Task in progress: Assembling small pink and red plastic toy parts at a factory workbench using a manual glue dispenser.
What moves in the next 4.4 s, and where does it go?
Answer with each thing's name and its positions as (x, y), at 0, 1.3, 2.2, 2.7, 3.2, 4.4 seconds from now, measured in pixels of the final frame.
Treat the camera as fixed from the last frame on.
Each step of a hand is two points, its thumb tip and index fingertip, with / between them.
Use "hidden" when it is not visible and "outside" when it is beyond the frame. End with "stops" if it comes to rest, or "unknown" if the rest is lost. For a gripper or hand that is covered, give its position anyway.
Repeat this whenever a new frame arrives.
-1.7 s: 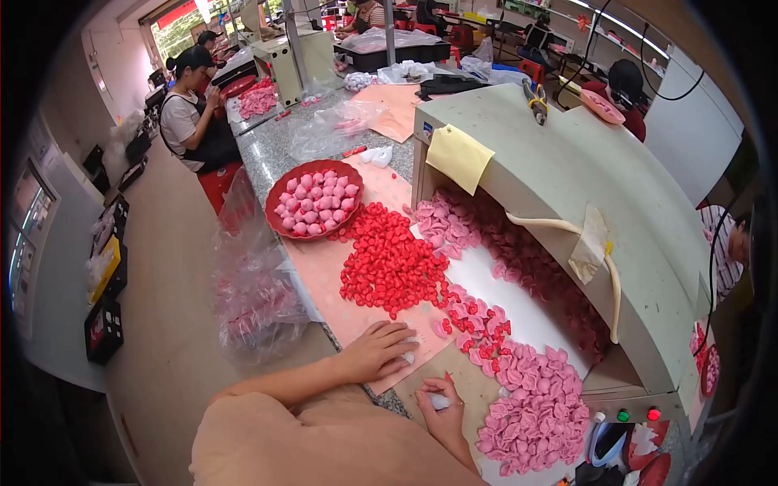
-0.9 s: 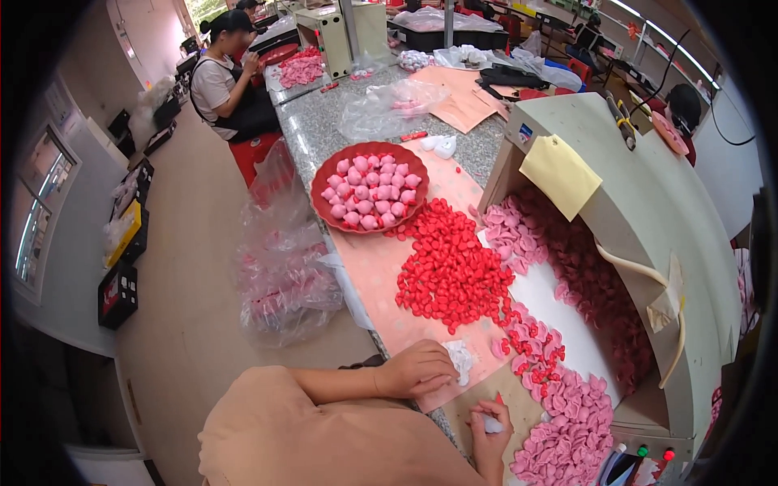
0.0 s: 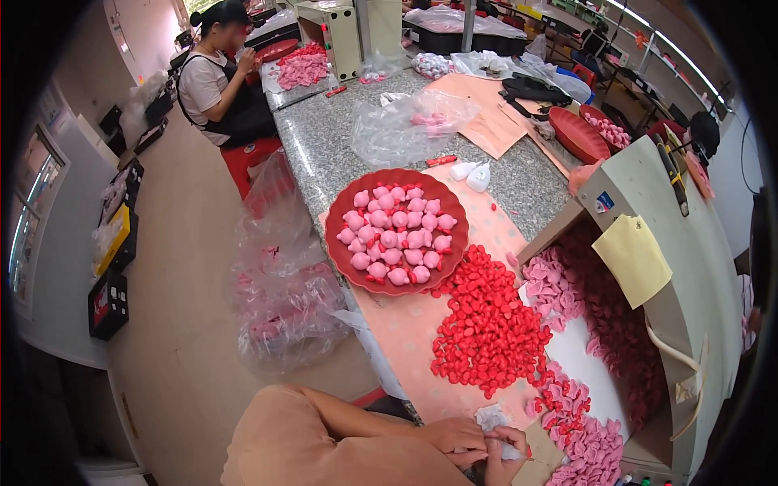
small translucent glue bottle: (511, 452) (543, 470) (525, 465) (560, 455) (564, 448) (574, 454)
pink toy shell with red feet: hidden hidden hidden hidden (561, 410) (539, 422)
crumpled white tissue: (492, 419) hidden (490, 438) stops
left hand: (481, 457)/(482, 453) (496, 447)/(513, 442) (525, 415)/(538, 398) (538, 450)/(576, 425) (553, 420)/(569, 394) (543, 406)/(549, 412)
right hand: (490, 440)/(496, 432) (532, 454)/(545, 443) (516, 455)/(542, 445) (553, 441)/(560, 432) (552, 433)/(562, 427) (568, 451)/(577, 448)

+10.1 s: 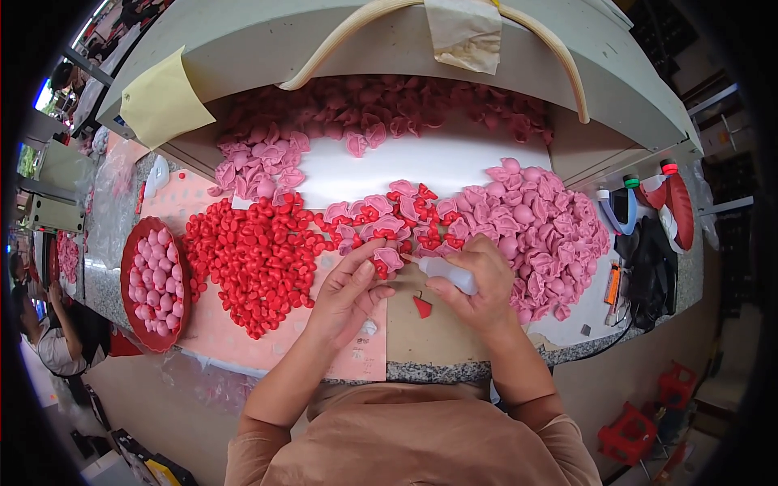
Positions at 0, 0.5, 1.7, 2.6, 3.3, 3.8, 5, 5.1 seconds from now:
small translucent glue bottle: (449, 273) (447, 274) (449, 274) (441, 281) (450, 277) (442, 282) (496, 225) (497, 225)
right hand: (422, 285)/(449, 261) (421, 285)/(448, 259) (423, 283)/(449, 257) (416, 292)/(441, 263) (429, 287)/(451, 263) (422, 289)/(441, 267) (513, 235)/(491, 219) (509, 234)/(492, 217)

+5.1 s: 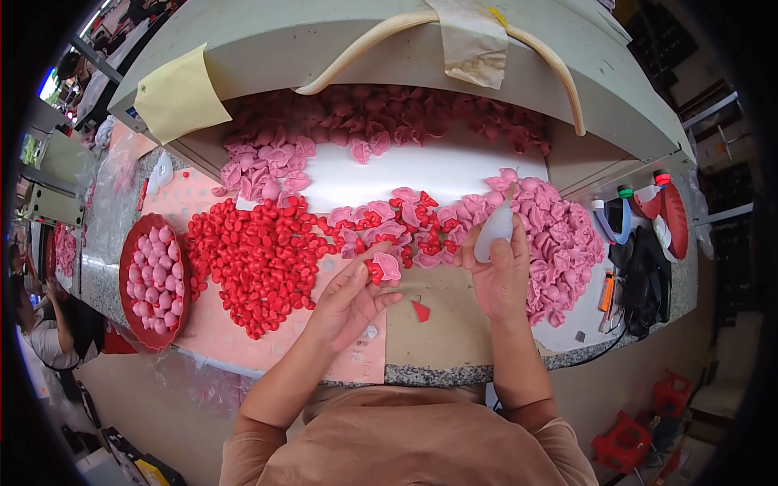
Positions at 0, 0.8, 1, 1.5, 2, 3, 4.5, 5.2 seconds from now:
small translucent glue bottle: (495, 231) (472, 265) (497, 289) (476, 293) (459, 305) (445, 300) (445, 294) (448, 302)
pink toy shell with red feet: (384, 269) (348, 251) (365, 260) (382, 252) (372, 258) (397, 286) (405, 292) (408, 294)
plain pink toy shell half: hidden hidden (468, 272) (445, 289) (440, 293) (408, 283) (414, 292) (416, 296)
left hand: (360, 267)/(383, 244) (325, 256)/(342, 249) (345, 262)/(363, 246) (358, 253)/(377, 236) (352, 262)/(366, 235) (383, 282)/(401, 264) (406, 308)/(399, 279) (407, 312)/(401, 283)
right hand: (507, 239)/(490, 223) (475, 270)/(478, 254) (471, 291)/(478, 279) (447, 294)/(457, 284) (446, 306)/(440, 283) (413, 299)/(408, 272) (416, 299)/(409, 275) (415, 307)/(412, 281)

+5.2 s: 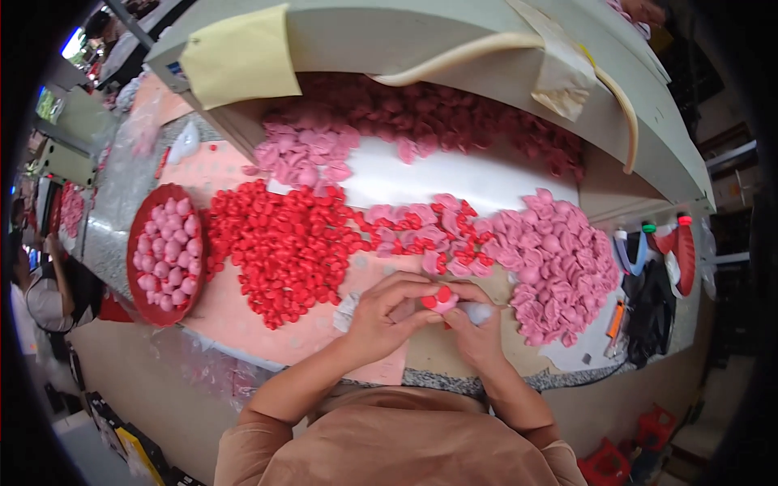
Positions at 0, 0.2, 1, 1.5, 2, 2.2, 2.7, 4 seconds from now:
small translucent glue bottle: (475, 312) (470, 309) (462, 321) (460, 320) (465, 296) (446, 302) (471, 288) (475, 295)
pink toy shell with red feet: (438, 300) (429, 297) (425, 300) (426, 300) (418, 280) (397, 289) (429, 272) (432, 277)
plain pink toy shell half: (445, 303) (436, 300) (433, 302) (431, 302) (424, 282) (404, 291) (435, 269) (438, 277)
left hand: (435, 318)/(433, 289) (428, 316)/(427, 286) (417, 315)/(423, 282) (415, 311)/(420, 294) (399, 286)/(402, 273) (383, 291)/(386, 281) (404, 275)/(418, 263) (404, 276)/(417, 268)
right hand: (442, 314)/(442, 287) (436, 311)/(435, 285) (430, 315)/(443, 286) (427, 316)/(441, 286) (421, 298)/(434, 278) (407, 300)/(414, 284) (449, 284)/(448, 266) (439, 288)/(449, 272)

